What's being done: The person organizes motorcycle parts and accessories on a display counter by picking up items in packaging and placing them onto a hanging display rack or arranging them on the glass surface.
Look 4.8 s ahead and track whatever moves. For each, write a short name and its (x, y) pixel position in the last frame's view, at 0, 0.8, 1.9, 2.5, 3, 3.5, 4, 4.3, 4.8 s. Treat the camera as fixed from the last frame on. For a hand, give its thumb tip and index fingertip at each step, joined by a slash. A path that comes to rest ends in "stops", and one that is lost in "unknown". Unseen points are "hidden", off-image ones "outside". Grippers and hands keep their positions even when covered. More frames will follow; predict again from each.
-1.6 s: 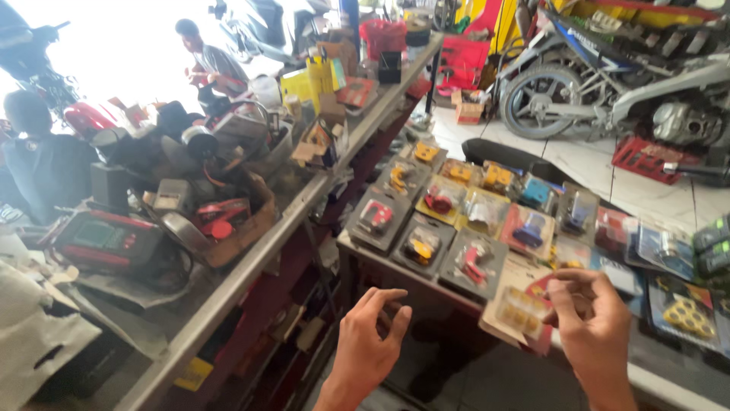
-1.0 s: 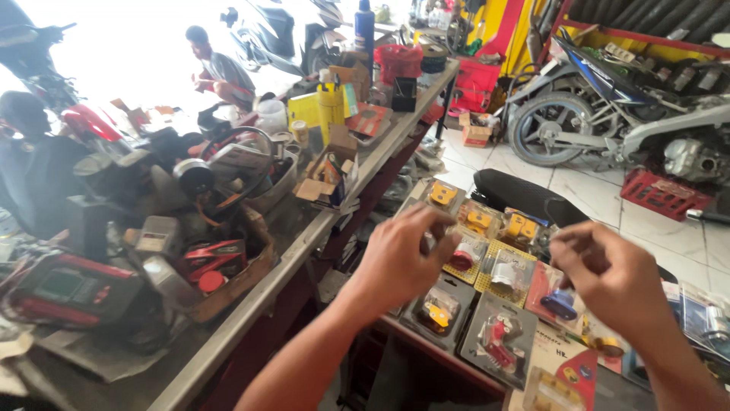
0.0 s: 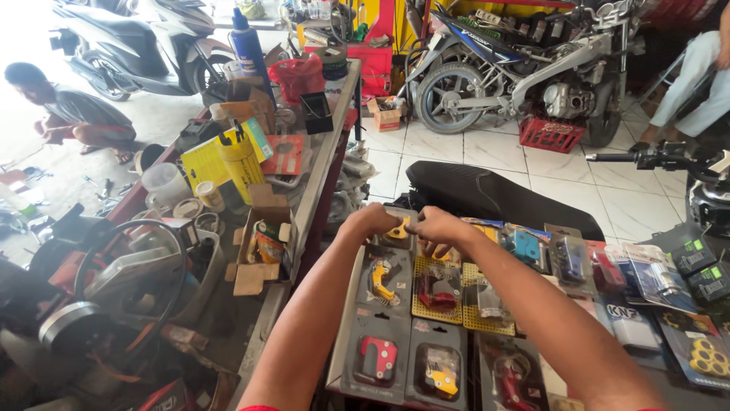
gold part in gray blister pack: (397, 226) (401, 209) outside outside outside hidden hidden hidden hidden
left hand: (402, 223)/(379, 229) (401, 213)/(388, 215) outside unknown
right hand: (406, 227)/(418, 227) (412, 213)/(421, 212) outside unknown

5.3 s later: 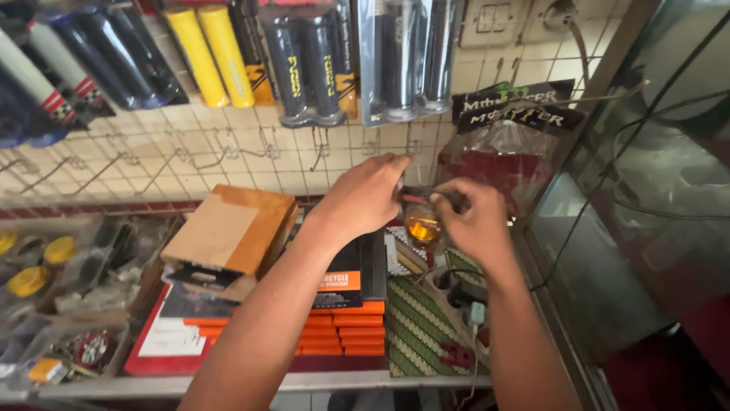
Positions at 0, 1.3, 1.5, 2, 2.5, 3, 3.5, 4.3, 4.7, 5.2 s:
gold part in gray blister pack: (422, 217) (424, 162) (416, 159) (415, 158) (418, 156) (419, 162) (379, 205) hidden hidden hidden
left hand: (388, 199)/(406, 163) (408, 171)/(411, 154) (401, 178)/(411, 159) (399, 189)/(406, 165) (396, 192)/(402, 170) (392, 214)/(405, 161) (264, 327)/(242, 286) outside outside unknown
right hand: (437, 199)/(437, 195) (425, 153)/(426, 148) (421, 145)/(427, 136) (406, 174)/(432, 135) (401, 173)/(429, 135) (412, 192)/(437, 152) (365, 283)/(350, 259) outside outside unknown

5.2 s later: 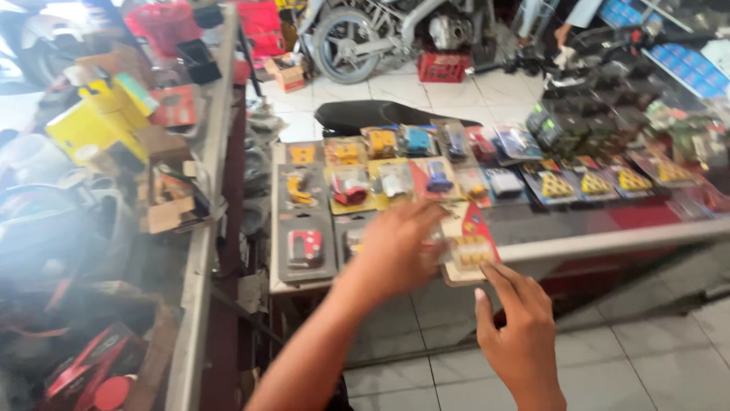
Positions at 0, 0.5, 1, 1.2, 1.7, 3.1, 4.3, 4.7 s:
gold part in gray blister pack: (301, 154) (301, 154) (309, 162) (307, 158) (300, 145) (473, 165) outside outside
left hand: (443, 247)/(442, 219) (298, 149)/(282, 150) (307, 160)/(296, 162) (308, 162)/(296, 162) (302, 157)/(295, 155) (468, 150)/(480, 128) outside unknown
right hand: (480, 294)/(486, 265) (356, 163)/(356, 150) (310, 150)/(314, 157) (307, 144)/(310, 148) (306, 137)/(307, 137) (522, 146)/(524, 148) outside unknown

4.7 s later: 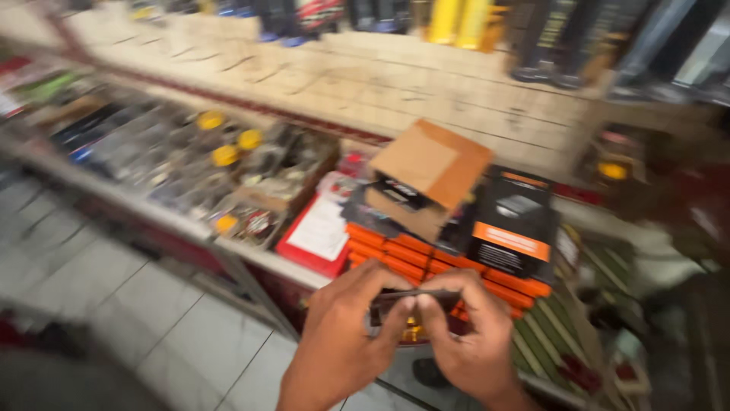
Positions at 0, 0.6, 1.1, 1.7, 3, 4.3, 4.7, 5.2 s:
gold part in gray blister pack: (413, 317) (648, 256) (617, 212) (614, 209) (641, 156) (641, 148) (624, 163) (624, 163)
left hand: (410, 300)/(404, 290) (636, 219)/(663, 197) (612, 187)/(623, 175) (627, 184)/(625, 173) (612, 165)/(612, 149) (632, 174)/(618, 159) (591, 197)/(623, 148) (417, 232)/(410, 178)
right hand: (427, 297)/(430, 293) (682, 234)/(697, 230) (640, 187)/(644, 182) (641, 182)/(640, 178) (579, 174)/(674, 157) (570, 189)/(642, 169) (650, 214)/(665, 178) (450, 255)/(431, 219)

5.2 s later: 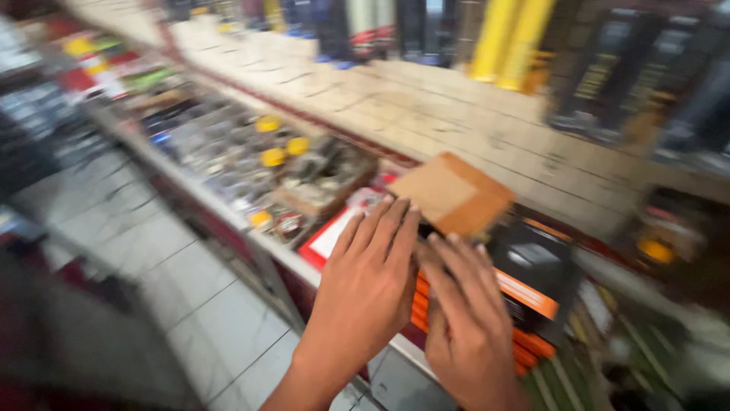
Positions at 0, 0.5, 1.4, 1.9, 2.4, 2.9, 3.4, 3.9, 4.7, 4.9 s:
left hand: (410, 263)/(410, 208) (243, 408)/(211, 375) outside unknown
right hand: (442, 294)/(425, 253) (278, 377)/(251, 357) outside unknown

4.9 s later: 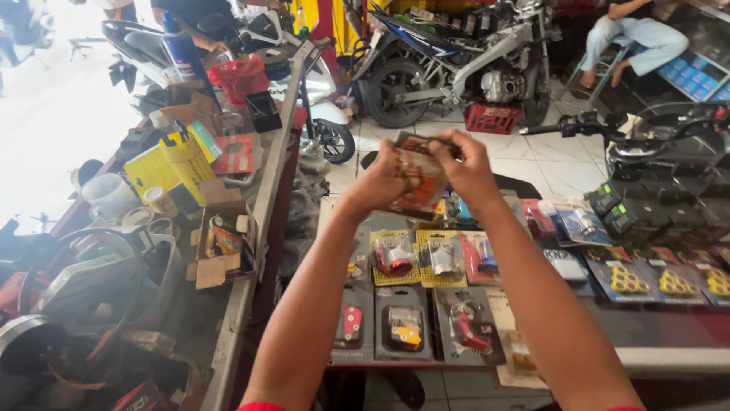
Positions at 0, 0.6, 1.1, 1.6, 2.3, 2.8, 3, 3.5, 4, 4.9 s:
gold part in beige printed blister pack: (417, 178) (527, 242) outside outside hidden hidden hidden hidden hidden hidden
left hand: (414, 181)/(400, 154) (512, 246)/(514, 197) outside outside unknown
right hand: (432, 145)/(429, 140) (567, 211)/(565, 210) outside outside unknown

